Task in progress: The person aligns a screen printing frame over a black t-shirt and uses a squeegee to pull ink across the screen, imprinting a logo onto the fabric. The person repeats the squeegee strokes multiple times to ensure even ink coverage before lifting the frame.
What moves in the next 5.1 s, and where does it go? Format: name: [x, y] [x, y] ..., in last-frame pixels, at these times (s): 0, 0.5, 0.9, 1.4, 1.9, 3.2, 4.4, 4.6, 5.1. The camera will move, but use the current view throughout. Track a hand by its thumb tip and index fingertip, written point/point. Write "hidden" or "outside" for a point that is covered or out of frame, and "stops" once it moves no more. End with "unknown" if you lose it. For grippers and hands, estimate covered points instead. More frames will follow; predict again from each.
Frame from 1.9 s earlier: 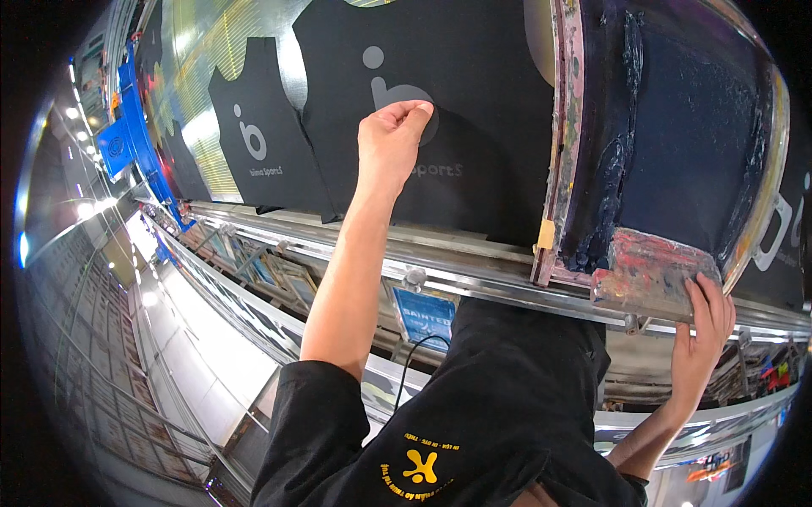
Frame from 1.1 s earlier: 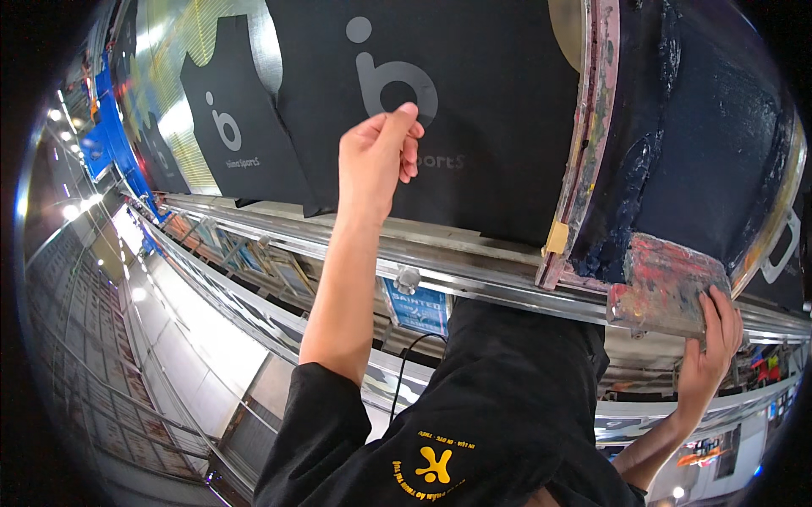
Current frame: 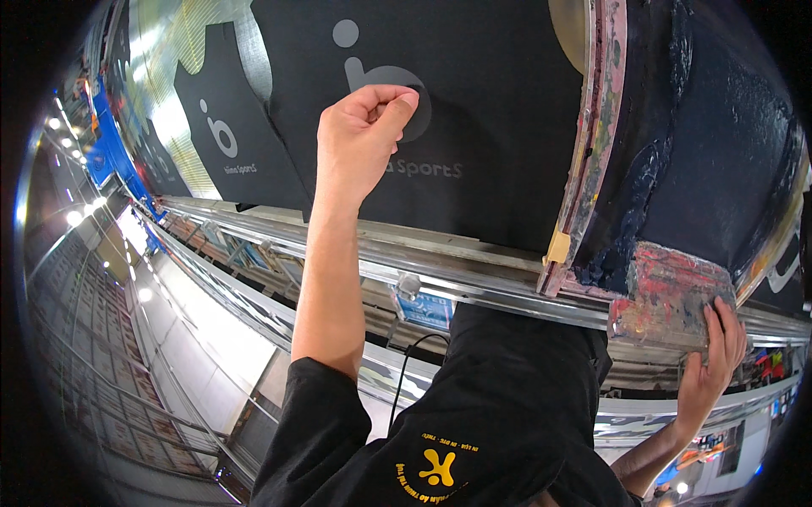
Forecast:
ink-stained squeegee: [670, 300] [671, 299] [669, 301] [668, 297] [668, 299] [667, 300] [677, 317] [743, 264] hidden
left hand: [411, 94]/[411, 97] [416, 90]/[412, 95] [413, 93]/[411, 97] [387, 96]/[397, 100] [415, 96]/[414, 100] [402, 99]/[402, 101] [623, 323]/[648, 306] [695, 261]/[710, 230] [751, 71]/[730, 31]
right hand: [704, 359]/[710, 313] [704, 360]/[712, 312] [703, 360]/[710, 314] [701, 355]/[709, 310] [704, 356]/[709, 311] [701, 357]/[708, 311] [707, 334]/[722, 319] [803, 232]/[803, 217] [799, 212]/[794, 202]

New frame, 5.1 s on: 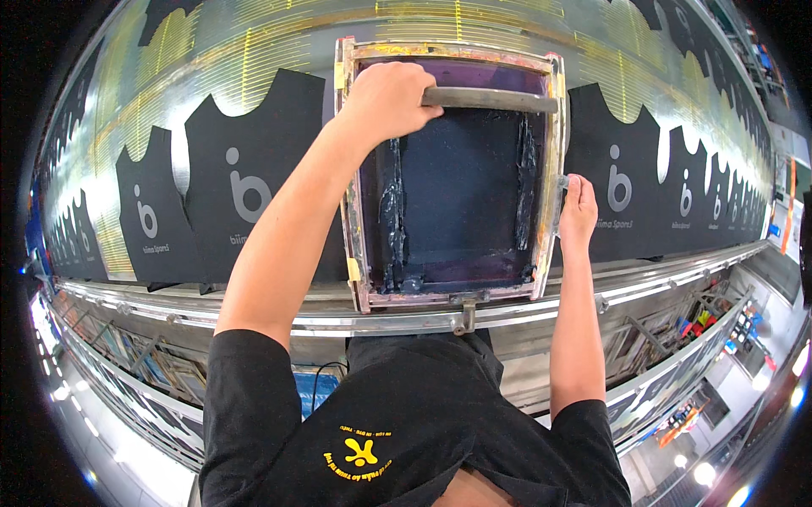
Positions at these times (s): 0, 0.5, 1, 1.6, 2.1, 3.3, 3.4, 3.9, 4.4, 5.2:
screen printing frame: [453, 175] [456, 184] [456, 184] [456, 184] [456, 184] [456, 174] [456, 169] [457, 188] [310, 194] [260, 191]
ink-stained squeegee: [472, 99] [468, 132] [462, 299] [466, 102] [468, 195] [491, 138] [486, 110] [464, 248] [333, 295] [242, 126]
left hand: [440, 112]/[426, 97] [436, 147]/[418, 129] [422, 317]/[426, 295] [440, 121]/[417, 106] [436, 218]/[417, 196] [456, 153]/[439, 125] [452, 123]/[437, 100] [429, 260]/[439, 235] [311, 305]/[313, 281] [222, 148]/[221, 137]
right hand: [573, 176]/[573, 175] [497, 148]/[515, 135] [495, 309]/[498, 296] [504, 121]/[518, 109] [501, 211]/[516, 193] [582, 170]/[579, 171] [572, 171]/[568, 171] [592, 154]/[587, 154] [469, 144]/[468, 141] [360, 164]/[382, 155]

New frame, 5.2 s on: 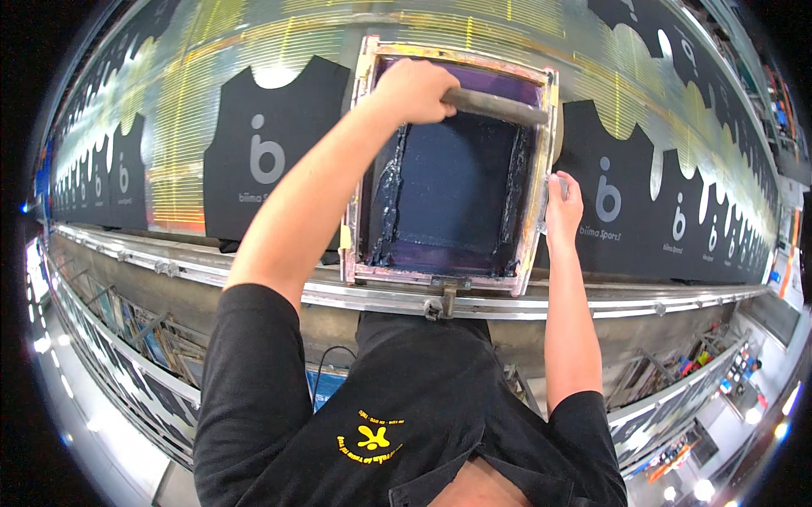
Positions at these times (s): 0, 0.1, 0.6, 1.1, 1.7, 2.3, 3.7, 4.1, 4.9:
screen printing frame: [452, 170] [452, 174] [452, 174] [452, 174] [452, 174] [452, 174] [460, 172] [429, 167] [291, 166]
ink-stained squeegee: [482, 105] [476, 100] [462, 186] [448, 283] [461, 205] [470, 112] [463, 190] [418, 267] [265, 196]
left hand: [449, 115]/[444, 103] [452, 106]/[444, 94] [434, 190]/[424, 181] [415, 285]/[411, 270] [428, 206]/[422, 196] [452, 127]/[433, 113] [435, 204]/[425, 182] [385, 277]/[392, 250] [257, 190]/[274, 193]
right hand: [553, 174]/[559, 172] [555, 157]/[567, 153] [486, 200]/[499, 184] [478, 295]/[485, 276] [486, 217]/[497, 201] [488, 130]/[511, 121] [570, 163]/[567, 168] [558, 153]/[553, 152] [364, 147]/[380, 147]

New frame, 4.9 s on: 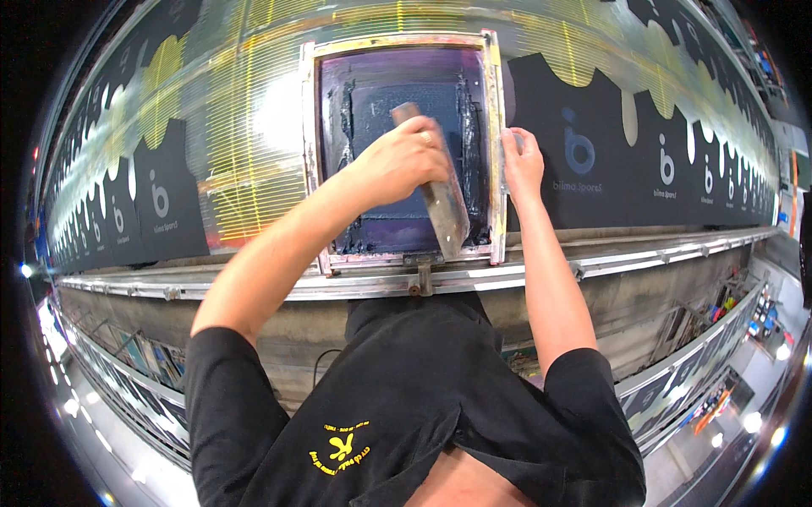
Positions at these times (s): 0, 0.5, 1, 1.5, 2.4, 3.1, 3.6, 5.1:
ink-stained squeegee: [431, 181] [437, 169] [406, 112] [411, 137] [410, 70] [412, 111] [419, 217] [415, 236]
left hand: [420, 175]/[441, 177] [430, 163]/[436, 168] [382, 123]/[379, 113] [397, 149]/[371, 139] [391, 94]/[372, 83] [396, 136]/[373, 122] [397, 223]/[379, 214] [384, 248]/[389, 220]
right hand: [506, 132]/[511, 132] [508, 133]/[513, 134] [425, 125]/[432, 102] [435, 146]/[451, 132] [442, 86]/[453, 69] [439, 125]/[458, 107] [439, 221]/[456, 204] [526, 122]/[533, 110]

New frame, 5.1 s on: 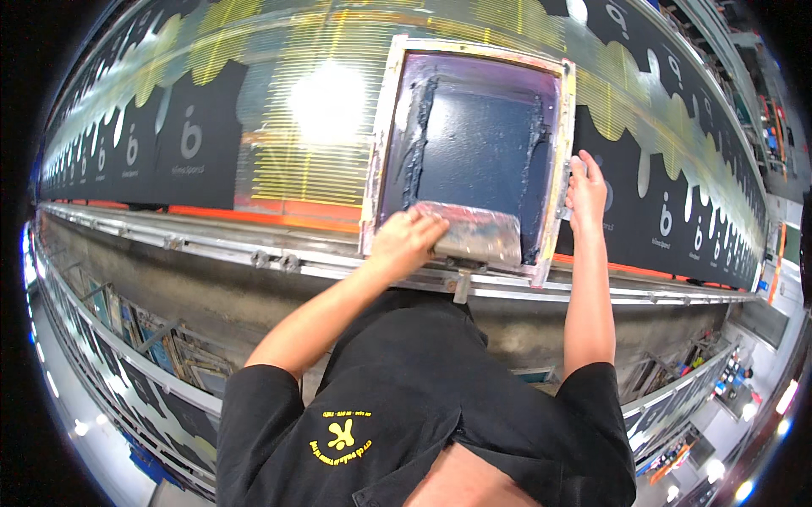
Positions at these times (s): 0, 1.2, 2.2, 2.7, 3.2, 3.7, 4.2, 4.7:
screen printing frame: [472, 157] [206, 135] [195, 143] stops
ink-stained squeegee: [466, 237] [190, 207] [213, 82] [190, 207] [202, 94] [188, 189] [205, 120] [194, 184]
left hand: [432, 243]/[447, 218] [170, 218]/[176, 199] [204, 95]/[201, 87] [177, 219]/[180, 201] [190, 113]/[189, 101] [179, 191]/[176, 183] [196, 134]/[192, 124] [178, 193]/[187, 179]
right hand: [574, 162]/[578, 154] [251, 132]/[266, 121] [216, 92]/[231, 78] [205, 225]/[198, 211] [206, 107]/[222, 92] [203, 194]/[202, 178] [210, 128]/[223, 116] [204, 170]/[225, 168]

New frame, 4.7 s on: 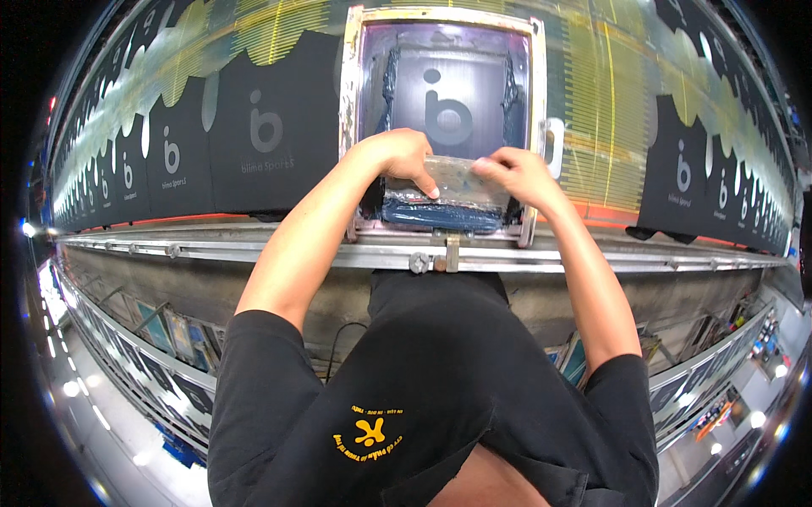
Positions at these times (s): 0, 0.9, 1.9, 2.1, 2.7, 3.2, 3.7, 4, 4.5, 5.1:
screen printing frame: [443, 124] [445, 133] [265, 128] stops
ink-stained squeegee: [450, 181] [446, 226] [265, 97] [274, 65] [273, 163] [262, 202] [275, 123] [266, 172] [274, 158] [264, 136]
left hand: [431, 196]/[420, 173] [410, 242]/[427, 215] [247, 111]/[246, 102] [258, 77]/[256, 68] [259, 172]/[250, 165] [247, 215]/[242, 201] [259, 137]/[252, 128] [253, 190]/[247, 178] [260, 170]/[251, 160] [246, 154]/[250, 136]
right hand: [483, 165]/[499, 164] [574, 101]/[570, 114] [370, 107]/[382, 108] [364, 102]/[382, 104] [291, 169]/[295, 156] [283, 211]/[285, 198] [297, 125]/[303, 110] [280, 183]/[291, 166] [292, 163]/[297, 146] [362, 96]/[381, 102]

